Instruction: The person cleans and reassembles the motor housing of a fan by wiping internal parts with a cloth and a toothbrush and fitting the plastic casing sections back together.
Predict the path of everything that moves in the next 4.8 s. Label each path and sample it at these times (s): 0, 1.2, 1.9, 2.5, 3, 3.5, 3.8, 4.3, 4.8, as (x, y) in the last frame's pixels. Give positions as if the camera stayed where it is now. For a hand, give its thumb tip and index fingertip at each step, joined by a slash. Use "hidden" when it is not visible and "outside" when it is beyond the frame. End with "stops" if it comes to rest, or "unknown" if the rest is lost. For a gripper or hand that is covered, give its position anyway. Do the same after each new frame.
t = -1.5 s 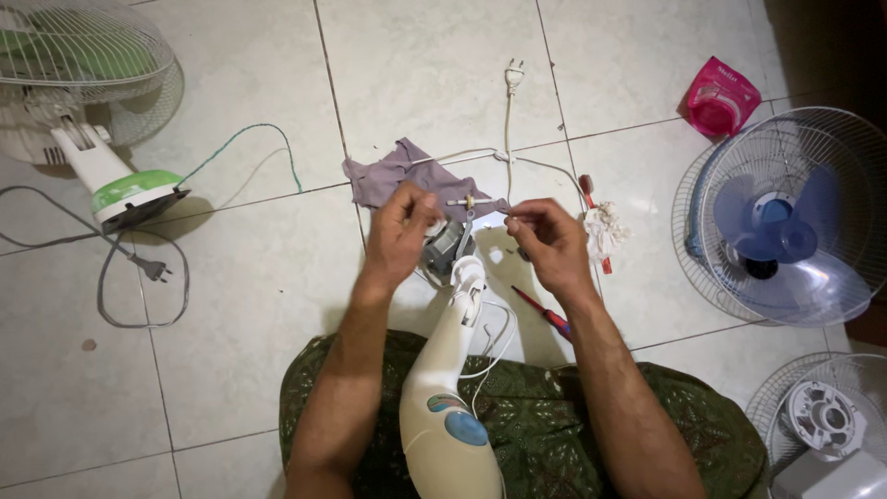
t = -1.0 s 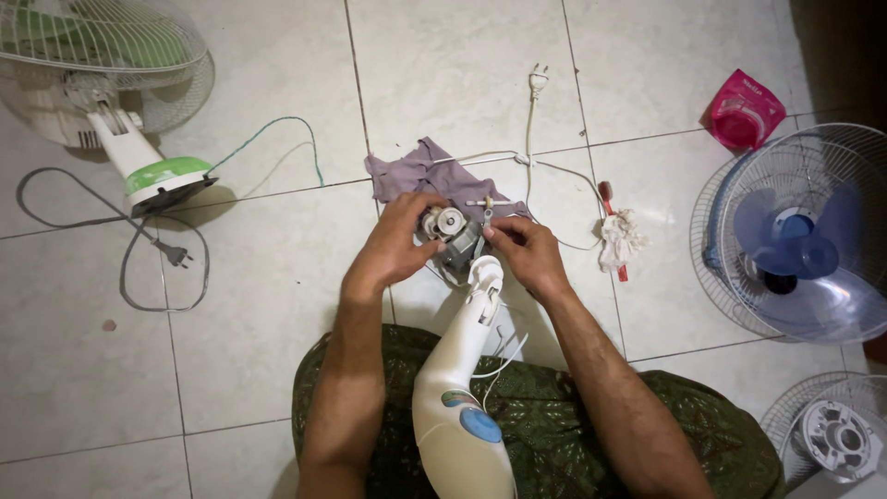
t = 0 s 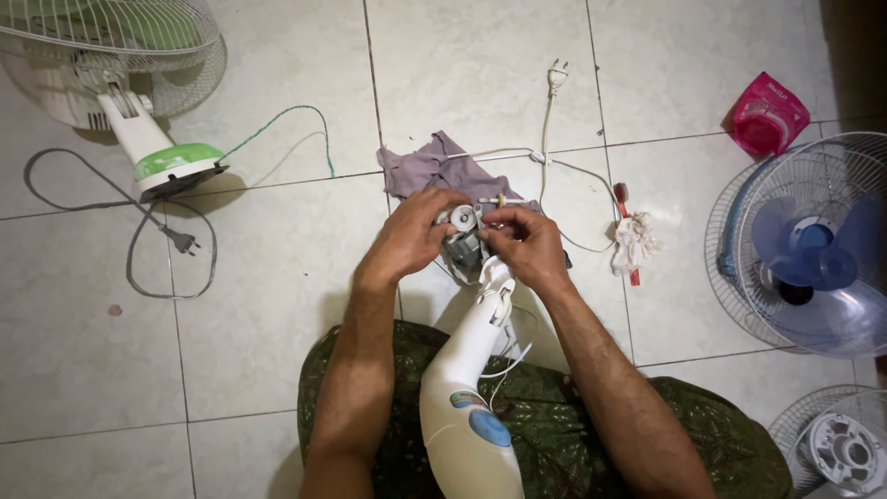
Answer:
white fan stand with exposed motor: (477, 330) (477, 330) (479, 332) (479, 329) (479, 310) (484, 313) (487, 338) (504, 432) (542, 496)
left hand: (456, 231)/(465, 200) (463, 239)/(456, 204) (463, 240)/(459, 204) (460, 241)/(459, 195) (450, 196)/(440, 182) (462, 198)/(444, 186) (450, 219)/(423, 175) (502, 325)/(441, 261) (537, 365)/(500, 330)
right hand: (482, 235)/(486, 221) (478, 237)/(476, 224) (488, 227)/(486, 217) (503, 221)/(509, 205) (486, 252)/(500, 229) (496, 251)/(505, 220) (501, 265)/(537, 209) (550, 323)/(574, 256) (578, 341)/(576, 280)

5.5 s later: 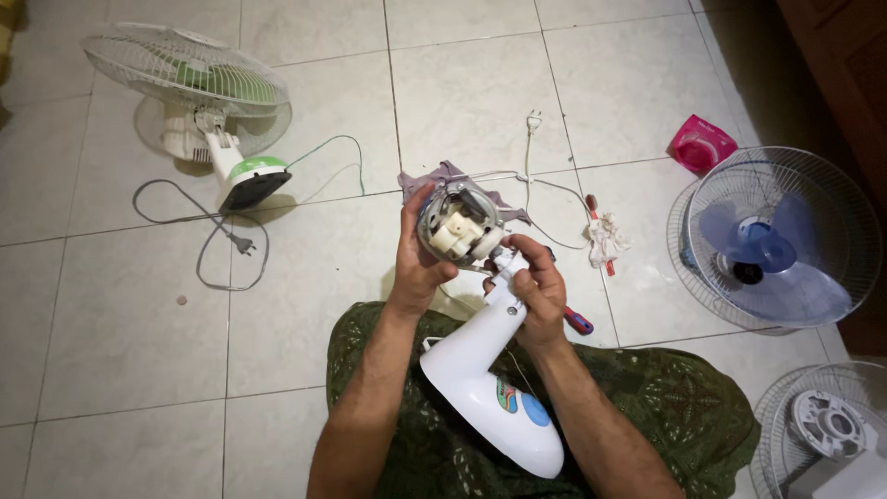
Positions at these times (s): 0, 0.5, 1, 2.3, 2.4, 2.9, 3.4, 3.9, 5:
white fan stand with exposed motor: (488, 324) (465, 337) (459, 348) (442, 337) (442, 334) (436, 324) (439, 332) stops
left hand: (454, 272)/(432, 188) (444, 263)/(413, 214) (448, 278)/(423, 216) (463, 290)/(403, 198) (452, 291)/(404, 196) (433, 263)/(376, 185) (425, 261)/(410, 206) (436, 264)/(437, 232) (445, 264)/(447, 239)
right hand: (523, 274)/(515, 241) (483, 272)/(492, 247) (463, 290)/(463, 279) (462, 188)/(443, 180) (462, 198)/(441, 188) (457, 270)/(466, 257) (446, 267)/(455, 252) (455, 264)/(462, 253) (467, 258)/(466, 238)

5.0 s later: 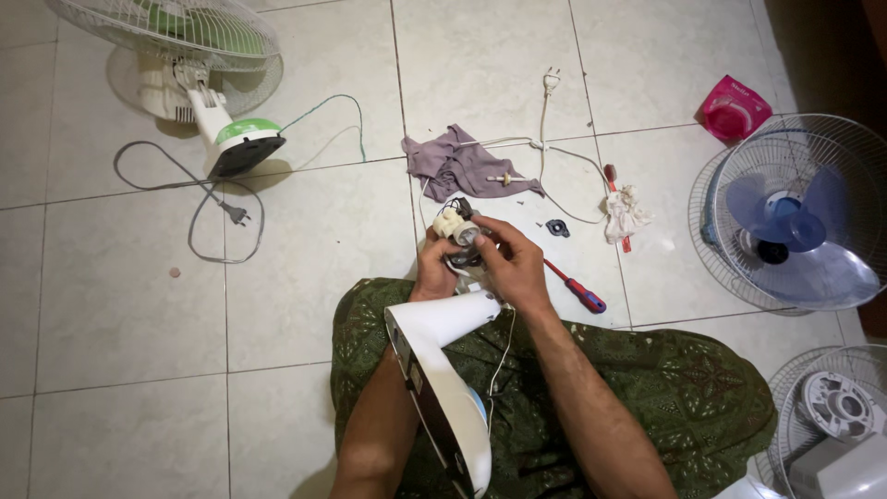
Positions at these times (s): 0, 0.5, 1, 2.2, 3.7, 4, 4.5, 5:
white fan stand with exposed motor: (452, 315) (450, 314) (450, 313) (448, 314) (450, 313) (503, 301) (533, 334) (488, 352)
left hand: (452, 246)/(454, 218) (450, 246)/(451, 218) (449, 246)/(454, 218) (445, 246)/(450, 213) (444, 238)/(427, 216) (451, 250)/(441, 214) (477, 266)/(475, 230) (492, 286)/(493, 240)
right hand: (479, 243)/(478, 221) (471, 248)/(481, 220) (466, 255)/(473, 220) (470, 247)/(471, 219) (461, 333)/(462, 281) (479, 335)/(487, 282) (525, 351)/(525, 312) (521, 311)/(533, 286)

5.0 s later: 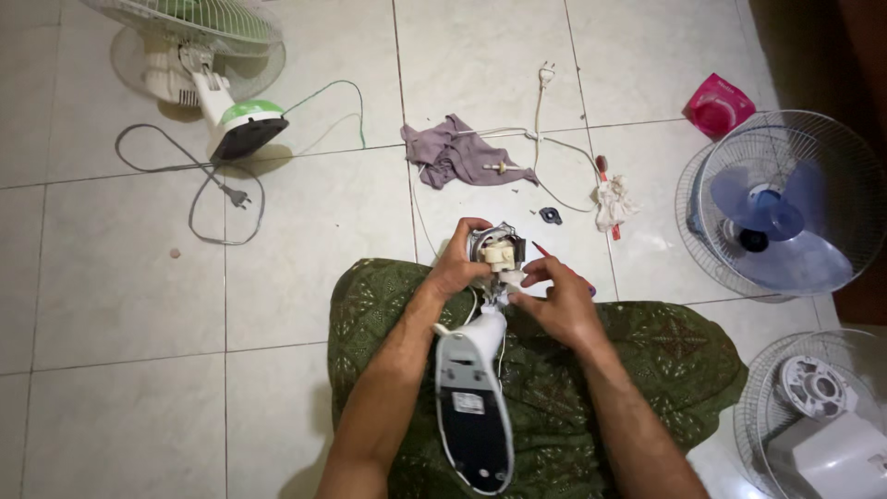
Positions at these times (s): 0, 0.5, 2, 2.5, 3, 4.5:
left hand: (486, 272)/(488, 228) (489, 270)/(476, 221) (480, 291)/(491, 259) (487, 285)/(484, 269) (489, 286)/(481, 277) (489, 288)/(473, 260)
right hand: (513, 295)/(525, 272) (495, 275)/(508, 261) (492, 276)/(492, 259) (487, 288)/(489, 267) (485, 289)/(490, 269) (504, 276)/(510, 268)

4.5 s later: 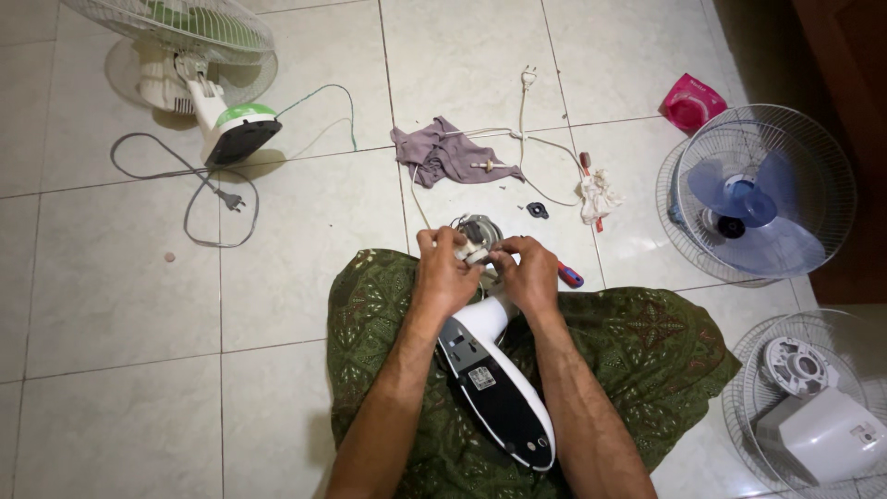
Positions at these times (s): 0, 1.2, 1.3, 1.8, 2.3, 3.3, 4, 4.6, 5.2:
left hand: (476, 265)/(461, 239) (473, 261)/(456, 227) (473, 260)/(456, 226) (470, 260)/(454, 226) (470, 260)/(458, 225) stops

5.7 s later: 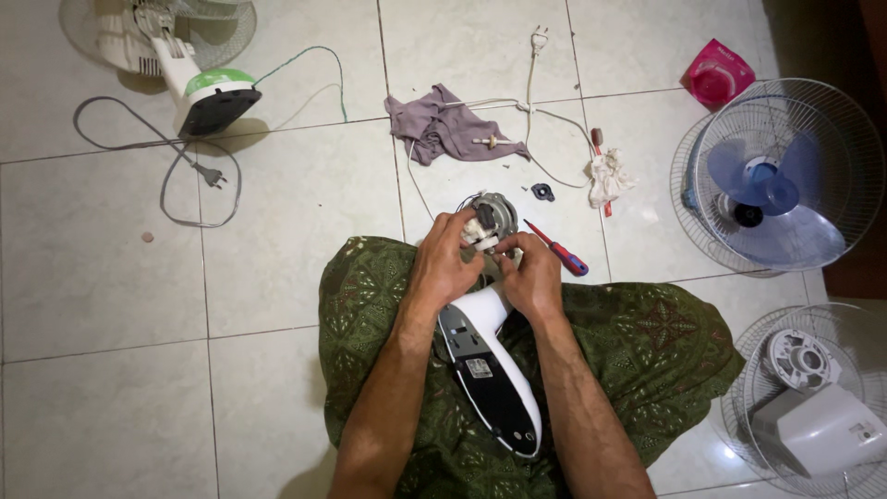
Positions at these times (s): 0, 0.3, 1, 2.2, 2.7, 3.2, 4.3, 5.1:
white fan stand with exposed motor: (480, 312) (476, 320) (466, 325) (462, 295) (459, 283) (460, 276) (448, 261) (446, 257)
left hand: (479, 256)/(472, 213) (477, 261)/(472, 214) (484, 310)/(472, 259) (455, 207)/(434, 165) (455, 197)/(436, 171) (446, 188)/(430, 171) (434, 186)/(425, 172) (438, 198)/(443, 166)
right hand: (497, 256)/(502, 247) (506, 257)/(510, 251) (540, 301)/(573, 295) (477, 211)/(477, 190) (474, 205)/(472, 188) (463, 200)/(462, 177) (467, 185)/(462, 182) (450, 197)/(453, 188)

